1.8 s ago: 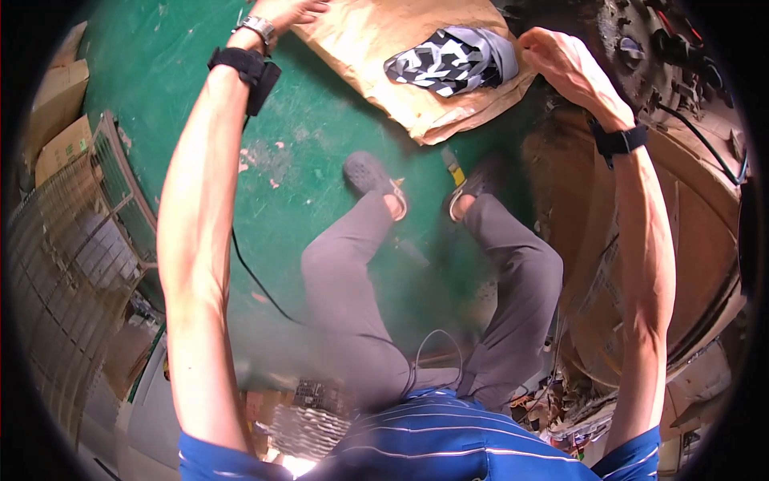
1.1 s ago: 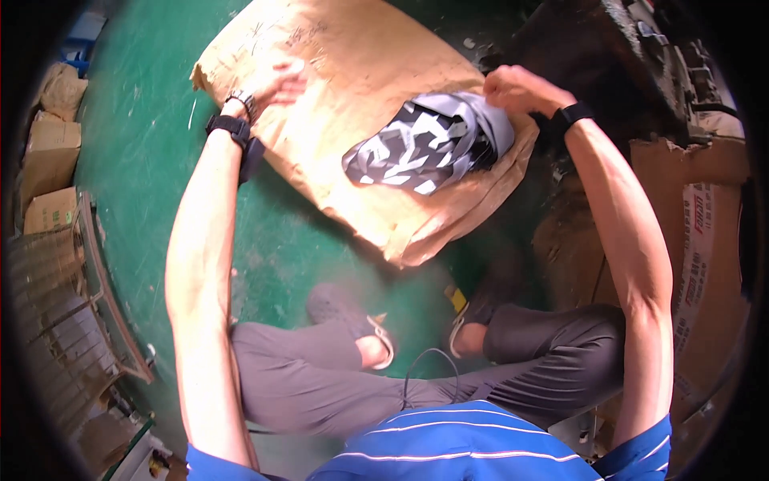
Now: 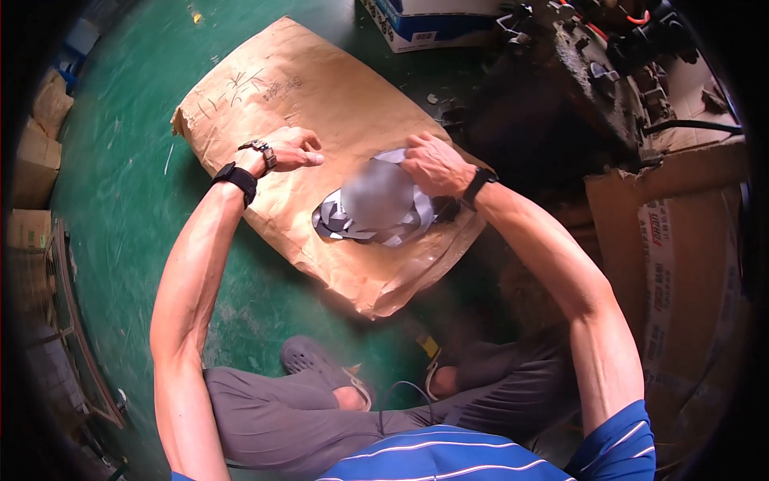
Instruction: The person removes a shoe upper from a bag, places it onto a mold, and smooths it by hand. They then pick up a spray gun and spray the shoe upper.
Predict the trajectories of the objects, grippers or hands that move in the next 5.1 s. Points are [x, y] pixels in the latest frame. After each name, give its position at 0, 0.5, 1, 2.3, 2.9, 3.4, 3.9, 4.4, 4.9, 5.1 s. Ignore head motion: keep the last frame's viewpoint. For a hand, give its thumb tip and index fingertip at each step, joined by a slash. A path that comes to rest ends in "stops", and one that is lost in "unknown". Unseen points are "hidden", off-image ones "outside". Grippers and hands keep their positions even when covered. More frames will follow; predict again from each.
grey camouflage fabric shoe uppers: [379, 201] [338, 183] [372, 216] [333, 177] [344, 174] [346, 189] [346, 192] [339, 202] [323, 185] [334, 185]
left hand: [320, 160]/[314, 148] [318, 151]/[317, 145] [326, 162]/[322, 150] [324, 162]/[331, 159] [321, 190]/[348, 168] [320, 196]/[342, 176] [310, 203]/[337, 187] [330, 181]/[339, 187] [319, 178]/[327, 177] [320, 153]/[329, 165]
right hand: [413, 174]/[419, 173] [369, 215]/[363, 207] [417, 223]/[421, 218] [350, 159]/[349, 145] [383, 152]/[383, 153] [362, 159]/[351, 169] [373, 183]/[380, 184] [358, 187]/[362, 188] [375, 179]/[376, 179] [373, 160]/[379, 165]

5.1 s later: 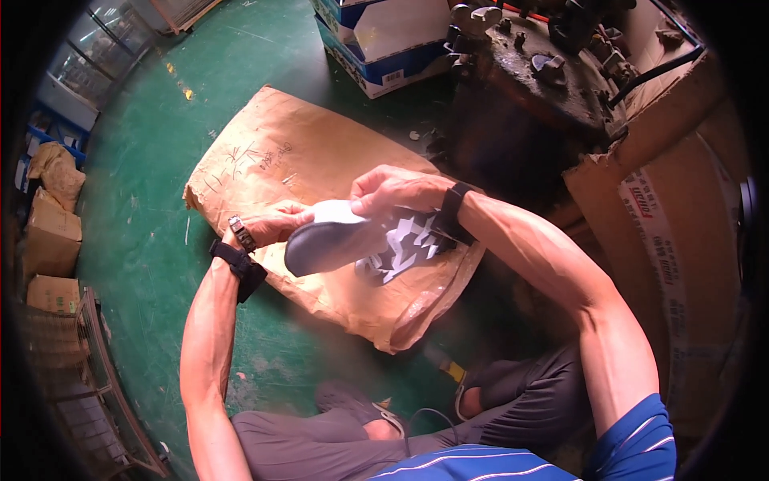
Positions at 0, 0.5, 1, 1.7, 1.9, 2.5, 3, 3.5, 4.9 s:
grey camouflage fabric shoe uppers: [333, 238] [297, 217] [304, 214] [278, 206] [311, 210] [392, 208] [365, 247] [373, 219] [353, 213]
stack of grey camouflage shoe uppers: [406, 244] [406, 244] [396, 237] [293, 264] [314, 286] [284, 305] hidden hidden hidden
left hand: [310, 214]/[322, 222] [302, 198]/[311, 188] [309, 193]/[314, 189] [273, 183]/[280, 181] [317, 189]/[319, 187] [384, 219]/[391, 213] [359, 209]/[371, 210] [380, 223]/[380, 188] [346, 183]/[361, 202]
right hand: [352, 213]/[360, 215] [437, 225]/[432, 221] [452, 218]/[460, 220] [383, 251]/[374, 247] [360, 283]/[356, 273] [361, 260]/[360, 256] [334, 212]/[363, 206] [352, 166]/[369, 156] [360, 202]/[367, 176]

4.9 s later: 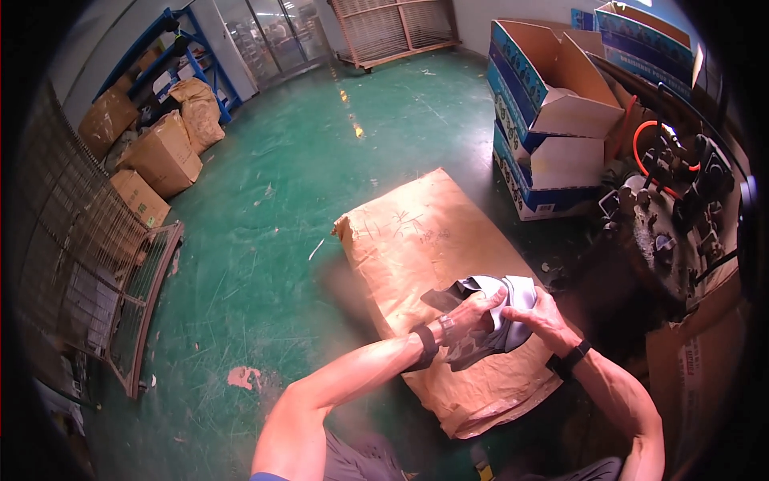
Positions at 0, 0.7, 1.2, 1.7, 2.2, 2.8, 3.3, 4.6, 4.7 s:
grey camouflage fabric shoe uppers: [495, 315] [490, 314] [487, 306] [492, 300] [480, 310] [495, 308] [490, 310] [491, 276] [487, 274]
left hand: [502, 291]/[502, 309] [499, 291]/[499, 302] [483, 292]/[481, 300] [488, 339]/[485, 330] [482, 312]/[481, 317] [490, 297]/[499, 287] [480, 288]/[491, 280] [486, 264]/[490, 237] [483, 266]/[486, 237]
right hand: [508, 310]/[514, 291] [504, 320]/[509, 289] [506, 304]/[515, 278] [511, 302]/[527, 268] [486, 325]/[510, 289] [503, 319]/[500, 284] [498, 325]/[500, 296] [503, 310]/[507, 293] [504, 311]/[507, 293]

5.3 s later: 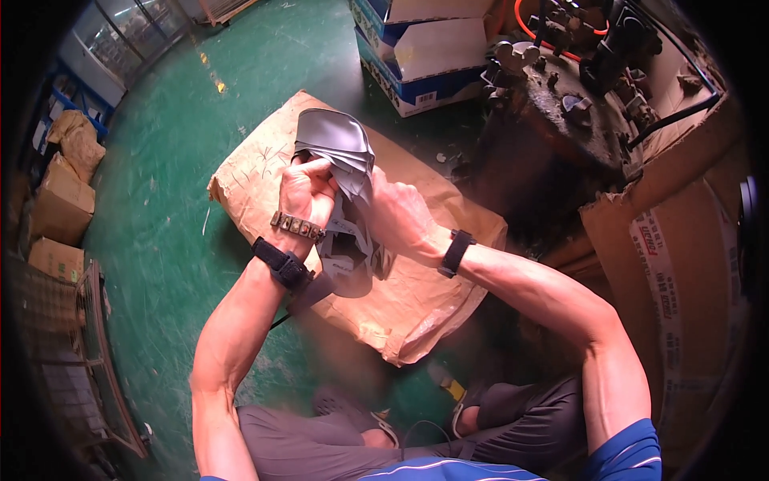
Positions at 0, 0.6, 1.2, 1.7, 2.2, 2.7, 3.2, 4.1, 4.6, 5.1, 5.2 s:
grey camouflage fabric shoe uppers: [344, 186] [359, 188] [379, 187] [373, 198] [378, 194] [377, 200] [429, 284] hidden hidden hidden hidden
left hand: [325, 160]/[326, 143] [332, 143]/[350, 140] [393, 202]/[387, 167] [364, 172]/[384, 173] [372, 170]/[391, 178] [381, 184]/[395, 187] [437, 286]/[454, 280] unknown
right hand: [365, 205]/[379, 179] [382, 239]/[384, 228] [390, 174]/[385, 165] [392, 183]/[386, 191] [388, 194]/[392, 176] [395, 199]/[387, 176] [489, 293]/[467, 214] unknown

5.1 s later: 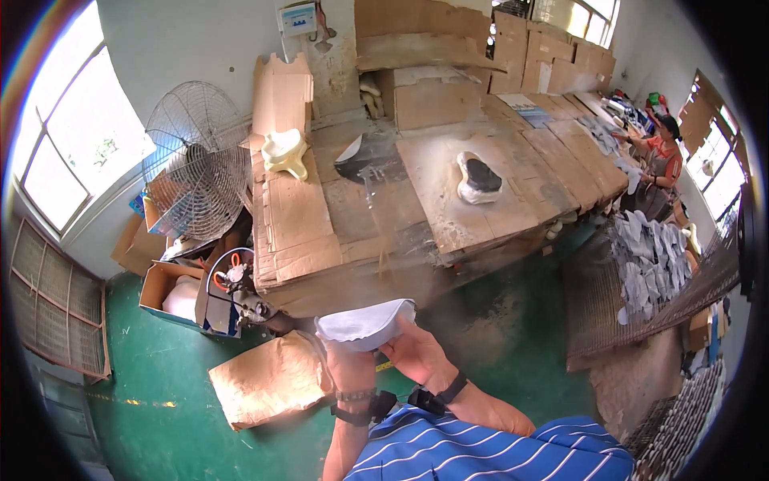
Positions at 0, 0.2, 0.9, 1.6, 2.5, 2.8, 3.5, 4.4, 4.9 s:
grey camouflage fabric shoe uppers: [364, 326] [397, 310] [506, 257] [502, 162] [483, 191] [482, 193] [482, 187] [481, 182] [477, 183]
left hand: [330, 332]/[342, 315] [354, 317]/[375, 302] [450, 247]/[479, 244] [462, 142]/[478, 149] [468, 178]/[462, 187] [470, 172]/[458, 176] [471, 174]/[460, 169] [469, 169]/[461, 163] [467, 166]/[452, 171]
right hand: [403, 317]/[390, 310] [433, 302]/[420, 295] [540, 246]/[518, 237] [533, 155]/[518, 153] [505, 203]/[494, 201] [505, 206]/[494, 204] [511, 186]/[499, 193] [503, 176]/[503, 178] [480, 182]/[475, 171]

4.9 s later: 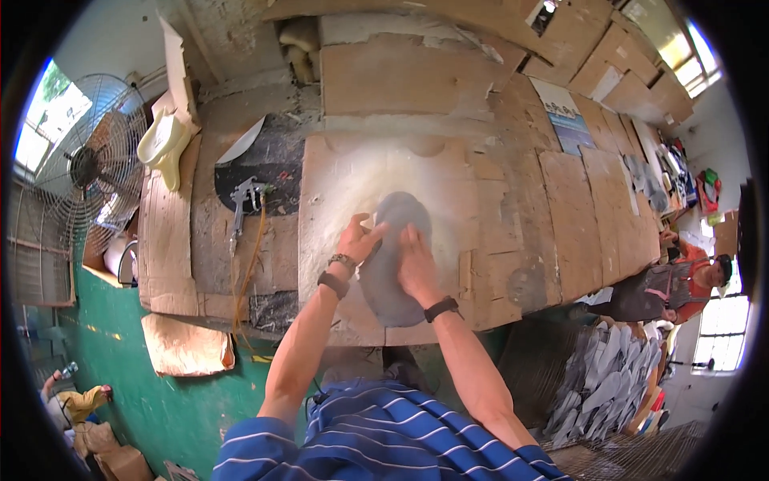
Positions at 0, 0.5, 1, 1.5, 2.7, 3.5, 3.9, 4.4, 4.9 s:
left hand: [387, 228]/[368, 219] [373, 256]/[356, 252] [392, 328]/[395, 278] [390, 331]/[399, 278] [393, 268]/[380, 233] [387, 258]/[372, 230] [372, 256]/[368, 225] [386, 225]/[383, 216] [383, 224]/[382, 214]
right hand: [403, 256]/[405, 232] [406, 256]/[410, 230] [404, 254]/[409, 229] [406, 242]/[426, 228] [415, 248]/[416, 241] [409, 237]/[417, 235] [411, 251]/[410, 242] [416, 261]/[416, 246] [420, 260]/[421, 245]

